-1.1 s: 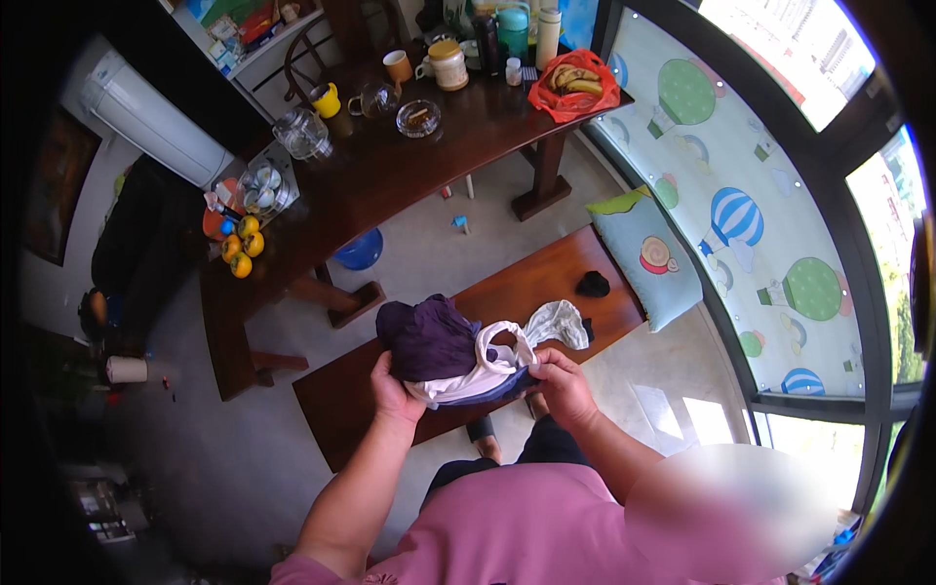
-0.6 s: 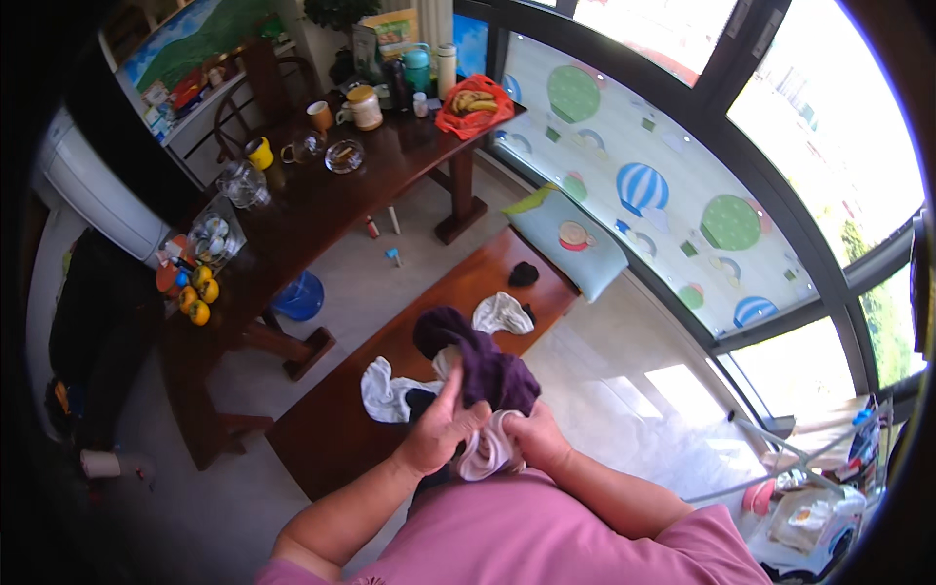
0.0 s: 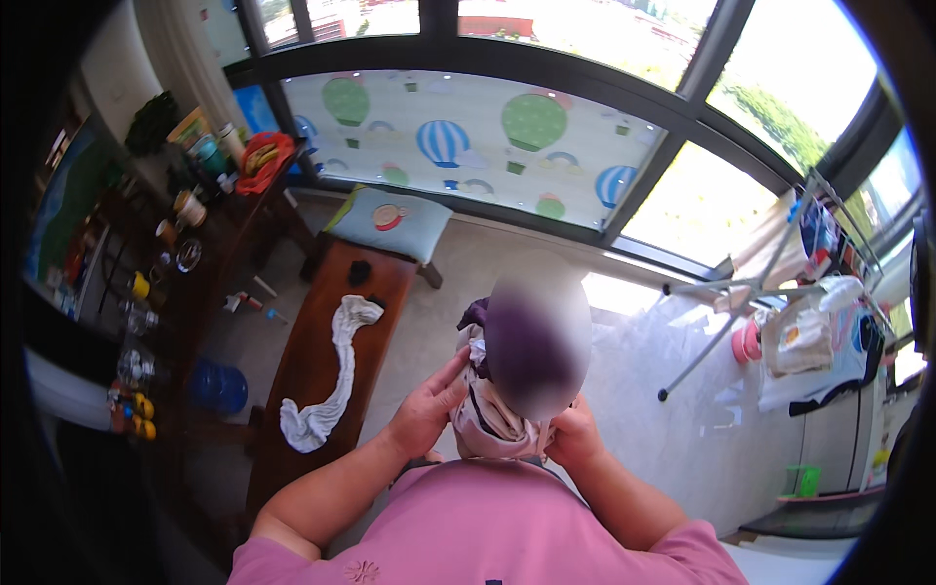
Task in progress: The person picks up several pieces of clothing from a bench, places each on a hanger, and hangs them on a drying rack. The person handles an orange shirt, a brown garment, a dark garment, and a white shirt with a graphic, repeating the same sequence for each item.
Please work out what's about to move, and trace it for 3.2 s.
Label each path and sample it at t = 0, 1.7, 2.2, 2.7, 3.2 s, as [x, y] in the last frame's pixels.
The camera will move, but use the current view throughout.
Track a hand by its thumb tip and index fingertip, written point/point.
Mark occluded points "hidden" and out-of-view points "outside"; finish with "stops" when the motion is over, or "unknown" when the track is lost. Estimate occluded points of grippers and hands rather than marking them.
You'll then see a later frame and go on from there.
bundle of purple, pale pink and navy clothes: [506, 392] [804, 504] [824, 489] [837, 453] [847, 408]
left hand: [463, 384]/[472, 355] [789, 477]/[782, 481] [825, 430]/[825, 429] [824, 408]/[823, 406] [839, 430]/[843, 402]
right hand: [543, 411]/[525, 376] [820, 533]/[822, 522] [827, 541]/[827, 534] [853, 478]/[849, 473] [855, 404]/[850, 398]

